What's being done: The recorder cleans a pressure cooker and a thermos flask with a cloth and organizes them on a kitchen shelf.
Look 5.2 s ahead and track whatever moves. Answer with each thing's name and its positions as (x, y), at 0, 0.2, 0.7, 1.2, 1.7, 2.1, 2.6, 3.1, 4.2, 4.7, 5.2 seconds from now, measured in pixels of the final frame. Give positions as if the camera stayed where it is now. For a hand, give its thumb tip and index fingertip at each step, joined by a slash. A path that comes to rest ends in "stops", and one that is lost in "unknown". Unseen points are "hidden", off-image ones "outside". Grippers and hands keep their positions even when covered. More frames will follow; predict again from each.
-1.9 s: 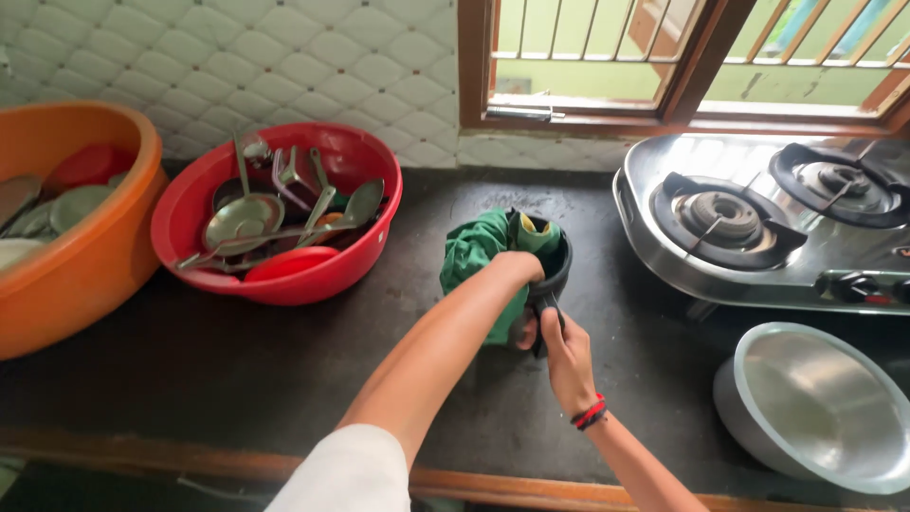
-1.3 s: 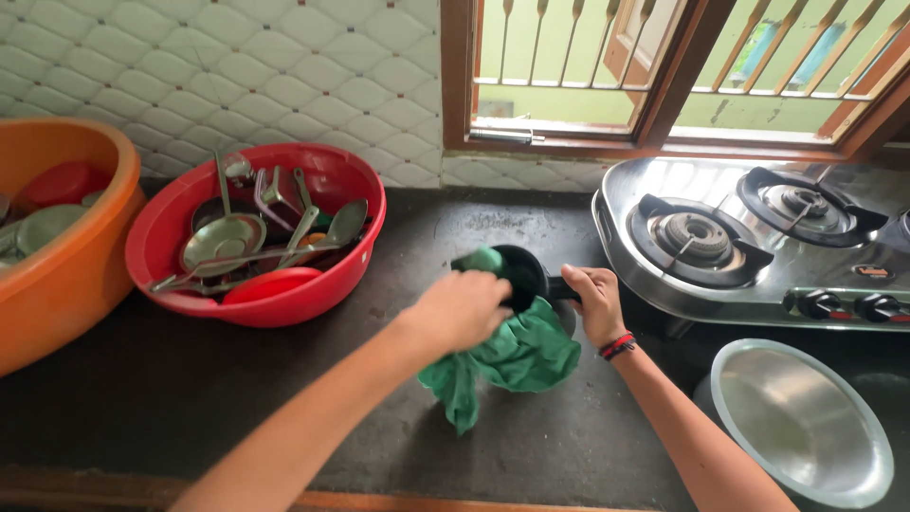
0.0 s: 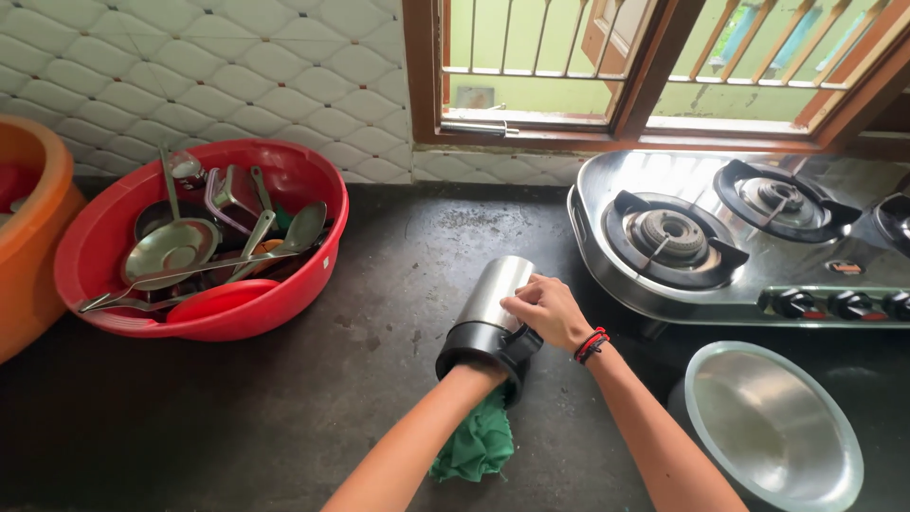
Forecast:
steel thermos flask with black rim and handle: (489, 324) (487, 309) (475, 305) (480, 304) (480, 318) (480, 320) (476, 310) stops
green cloth: (476, 438) (475, 412) (485, 411) (467, 397) (477, 398) (486, 434) (491, 435) (460, 428) (429, 428) (399, 422) (412, 385)
left hand: (508, 356)/(508, 338) (495, 353)/(491, 337) (516, 362)/(516, 346) (496, 318)/(493, 292) (499, 315)/(494, 294) (502, 391)/(500, 373) (503, 406)/(504, 389) (471, 368)/(470, 356) (458, 381)/(459, 360) (464, 375)/(470, 355) (480, 349)/(479, 328)
right hand: (506, 302)/(524, 318) (499, 273)/(519, 294) (472, 294)/(485, 304) (477, 252)/(473, 248) (459, 261)/(462, 265) (466, 253)/(470, 259) (460, 251)/(465, 253) (468, 244)/(474, 248) (471, 244)/(478, 245) stops

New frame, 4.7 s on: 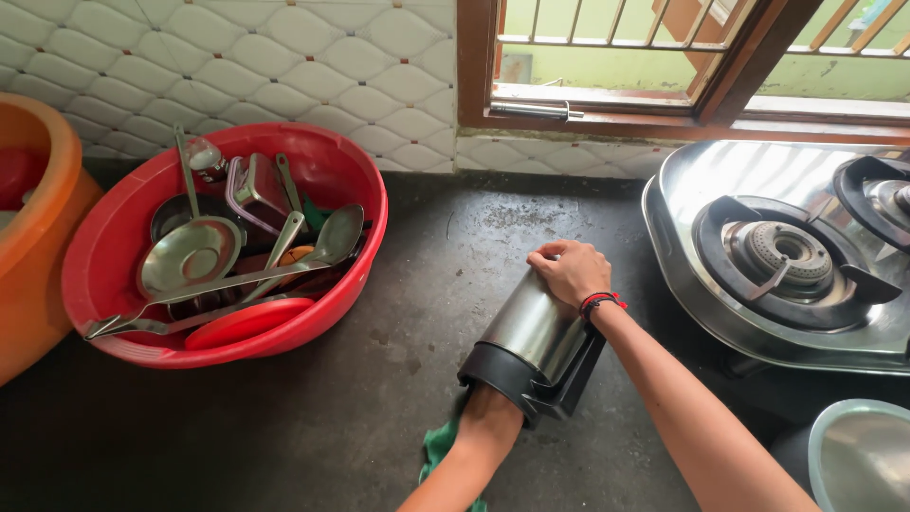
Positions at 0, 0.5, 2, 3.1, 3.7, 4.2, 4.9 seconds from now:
steel thermos flask with black rim and handle: (532, 338) (532, 340) (583, 314) (588, 334) (621, 330) (635, 292) (579, 380)
green cloth: (441, 452) (453, 404) (511, 396) (536, 315) (573, 294) (569, 308) (591, 275)
left hand: (514, 401)/(520, 379) (530, 368)/(528, 343) (581, 353)/(574, 335) (540, 295)/(600, 264) (647, 287)/(647, 224) (593, 222)/(571, 215) (621, 154)/(619, 118)
right hand: (531, 258)/(538, 255) (533, 256)/(540, 254) (662, 262)/(645, 297) (692, 272)/(663, 283) (696, 280)/(659, 300) (700, 277)/(666, 290) (708, 267)/(695, 265)

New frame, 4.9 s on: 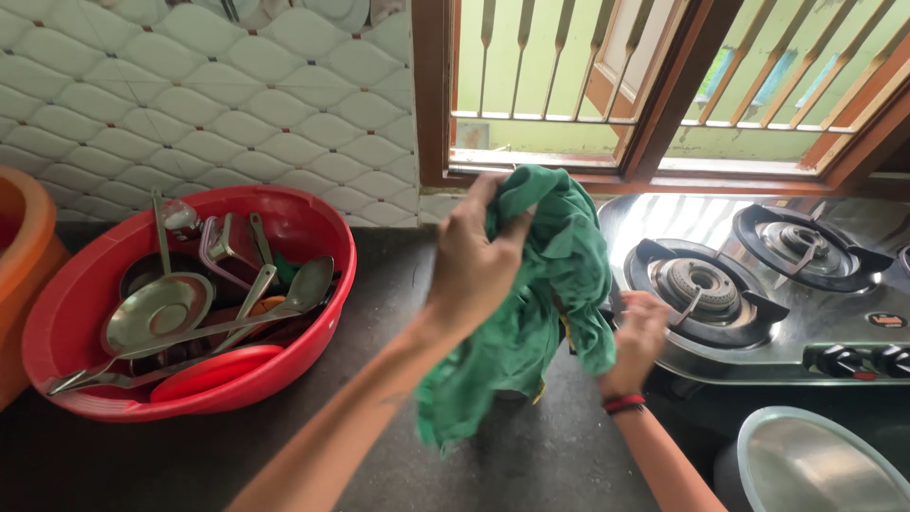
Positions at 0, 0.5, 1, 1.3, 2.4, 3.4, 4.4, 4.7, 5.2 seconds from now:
steel thermos flask with black rim and handle: (523, 384) (523, 384) (519, 314) (510, 329) (523, 321) (521, 339) (529, 331) (539, 343) (538, 325)
green cloth: (526, 299) (660, 306) (631, 319) (563, 388) (551, 386) (548, 411) (541, 399) (611, 362) (561, 375)
left hand: (537, 207)/(534, 182) (549, 249)/(521, 214) (495, 283)/(482, 262) (490, 267)/(494, 262) (505, 292)/(525, 268) (512, 293)/(502, 266) (533, 287)/(549, 260) (540, 289)/(564, 268) (532, 289)/(554, 263)
right hand: (635, 298)/(627, 298) (720, 304)/(722, 272) (648, 282)/(652, 241) (504, 325)/(515, 266) (499, 358)/(536, 329) (497, 339)/(522, 324) (588, 355)/(552, 322) (613, 310)/(586, 308) (558, 361)/(539, 318)

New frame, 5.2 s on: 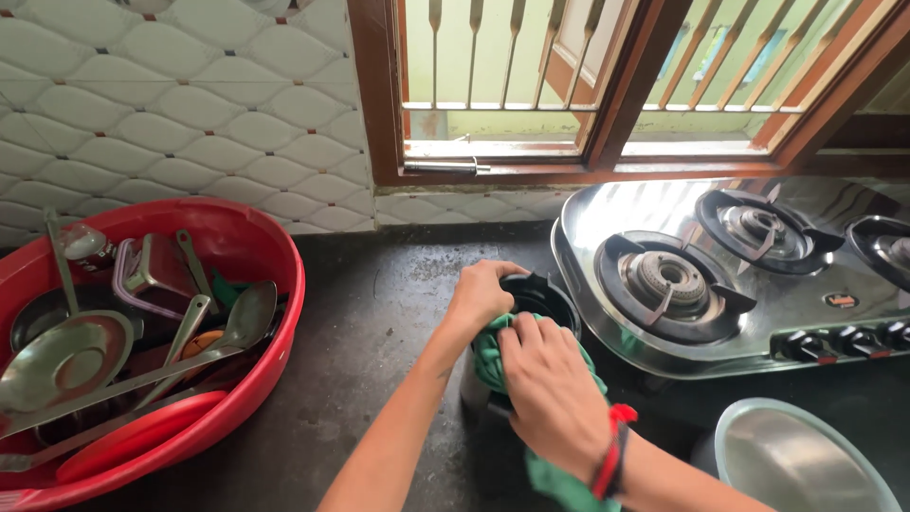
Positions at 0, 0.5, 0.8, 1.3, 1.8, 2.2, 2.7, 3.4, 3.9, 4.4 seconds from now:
steel thermos flask with black rim and handle: (509, 341) (512, 353) (503, 353) (504, 355) (507, 360) (502, 368) (505, 368) (503, 378) (506, 381) (503, 369)
green cloth: (537, 405) (584, 367) (566, 406) (570, 404) (575, 429) (538, 451) (566, 451) (587, 400) (583, 435) (573, 459)
left hand: (500, 299)/(522, 269) (507, 294)/(528, 269) (505, 292)/(523, 266) (504, 289)/(522, 264) (502, 312)/(487, 272) (488, 299)/(513, 279) (503, 306)/(523, 280) (506, 305)/(546, 286) (529, 322)/(535, 294) (494, 323)/(482, 280)
right hand: (533, 389)/(510, 342) (596, 329)/(557, 321) (572, 376)/(538, 337) (590, 359)/(550, 323) (549, 362)/(533, 328) (533, 407)/(511, 352) (551, 408)/(518, 351) (592, 352)/(543, 341) (590, 394)/(525, 365) (548, 389)/(526, 361)

